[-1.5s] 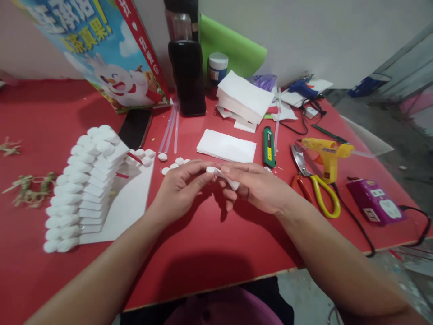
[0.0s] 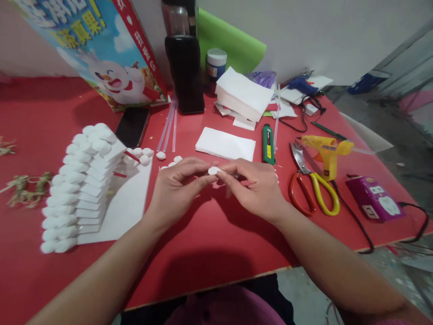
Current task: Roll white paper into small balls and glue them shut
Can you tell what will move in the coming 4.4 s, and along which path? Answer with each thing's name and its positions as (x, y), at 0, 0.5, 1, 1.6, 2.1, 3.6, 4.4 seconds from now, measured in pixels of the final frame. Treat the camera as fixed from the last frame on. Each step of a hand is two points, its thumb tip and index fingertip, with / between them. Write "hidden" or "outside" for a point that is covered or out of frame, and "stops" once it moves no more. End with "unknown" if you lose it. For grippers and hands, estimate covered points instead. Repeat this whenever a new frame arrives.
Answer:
left hand: (219, 175)/(221, 171) (216, 178)/(211, 172) (216, 180)/(213, 175) (216, 179)/(213, 175) (219, 178)/(213, 176) (217, 175)/(220, 169) (214, 179)/(217, 171)
right hand: (218, 174)/(216, 180) (229, 150)/(221, 169) (219, 163)/(219, 179) (218, 175)/(215, 188) (219, 176)/(216, 181) (215, 171)/(217, 175) (221, 159)/(209, 170)

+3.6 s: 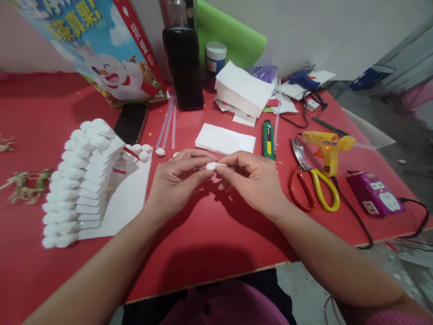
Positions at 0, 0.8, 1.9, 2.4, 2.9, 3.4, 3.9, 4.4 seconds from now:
white tissue paper ball: (212, 166) (212, 171) (212, 166) (212, 167) (210, 172) (206, 169) (209, 173) (212, 175)
left hand: (216, 170)/(219, 165) (213, 174)/(216, 167) (216, 173)/(215, 166) (219, 172)/(214, 167) (220, 180)/(214, 169) (214, 175)/(206, 165) (215, 179)/(214, 168) (218, 184)/(219, 171)
right hand: (214, 166)/(216, 171) (220, 155)/(208, 166) (219, 169)/(224, 174) (219, 171)/(221, 176) (220, 175)/(219, 180) (217, 178)/(214, 172) (217, 168)/(222, 176) (226, 169)/(229, 176)

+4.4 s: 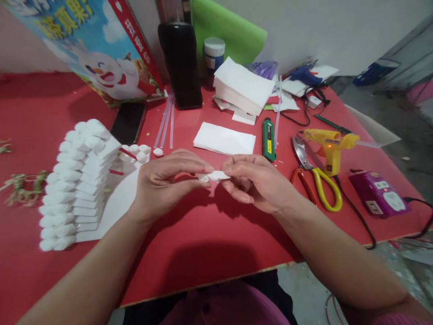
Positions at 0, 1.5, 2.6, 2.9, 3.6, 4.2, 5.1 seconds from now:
left hand: (216, 186)/(216, 172) (220, 182)/(212, 170) (214, 178)/(213, 170) (218, 181)/(214, 174) (220, 181)/(207, 173) (219, 184)/(205, 174) (218, 178)/(208, 172)
right hand: (224, 170)/(227, 177) (221, 176)/(217, 183) (217, 174)/(214, 162) (213, 173)/(219, 174) (219, 175)/(216, 181) (208, 177)/(216, 180) (207, 178)/(213, 174)

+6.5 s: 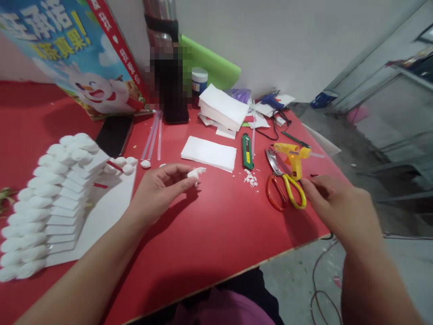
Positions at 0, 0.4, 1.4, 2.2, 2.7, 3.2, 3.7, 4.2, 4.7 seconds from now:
white tissue paper ball: (195, 173) (199, 177) (184, 168) (187, 170) stops
yellow hot glue gun: (293, 154) (294, 155) (239, 164) (234, 169) (238, 166) (237, 165) (237, 168) (232, 172) (230, 173)
left hand: (201, 177)/(198, 176) (207, 181)/(203, 177) (191, 170)/(188, 168) (193, 172)/(193, 167) (192, 170)/(190, 166) (194, 172)/(192, 166) (189, 169)/(189, 168) stops
right hand: (304, 183)/(307, 190) (287, 166)/(292, 170) (233, 177)/(233, 188) (224, 180)/(229, 192) (228, 177)/(234, 188) (227, 176)/(233, 189) (226, 182)/(227, 187) (221, 186)/(217, 187) (219, 186)/(211, 183)

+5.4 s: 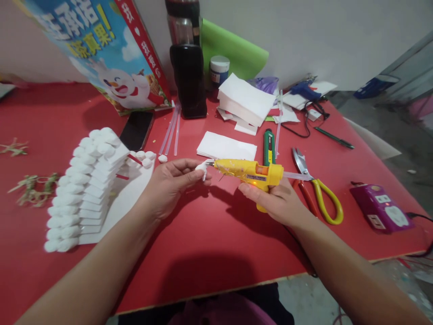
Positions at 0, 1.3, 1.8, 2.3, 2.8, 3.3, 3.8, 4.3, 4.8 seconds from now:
white tissue paper ball: (202, 168) (204, 169) (206, 172) (213, 177) (201, 166) (199, 165) (196, 167) (197, 168) (199, 171)
yellow hot glue gun: (253, 172) (362, 165) (347, 169) stops
left hand: (207, 171)/(205, 169) (210, 174)/(206, 170) (212, 177)/(207, 176) (218, 181)/(215, 175) (206, 169)/(205, 166) (203, 168)/(202, 165) (203, 167)/(200, 166) (205, 172)/(194, 168) (208, 176)/(196, 174)
right hand: (238, 186)/(232, 181) (340, 168)/(335, 174) (326, 178)/(339, 190) (225, 203)/(234, 160) (206, 188)/(203, 162) (208, 183)/(204, 164) (208, 184)/(200, 167) (211, 187)/(197, 172) (213, 188)/(196, 172)

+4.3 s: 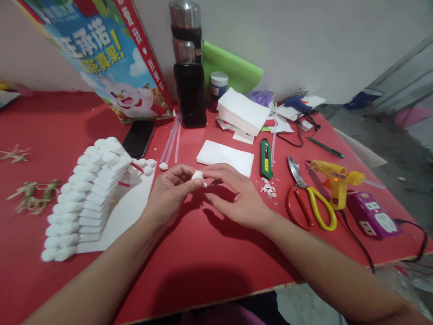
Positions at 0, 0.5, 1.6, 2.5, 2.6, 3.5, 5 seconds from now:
white tissue paper ball: (198, 176) (200, 179) (199, 174) (201, 180) (201, 181) (206, 184) (207, 181)
left hand: (205, 180)/(195, 176) (208, 184)/(197, 181) (206, 180)/(197, 174) (208, 183)/(201, 182) (207, 184)/(201, 184) (212, 188)/(206, 184) (213, 183)/(207, 180)
right hand: (211, 195)/(198, 180) (213, 195)/(197, 180) (224, 185)/(200, 167) (226, 182)/(204, 179) (223, 185)/(202, 184) (213, 185)/(212, 185) (223, 173)/(218, 178)

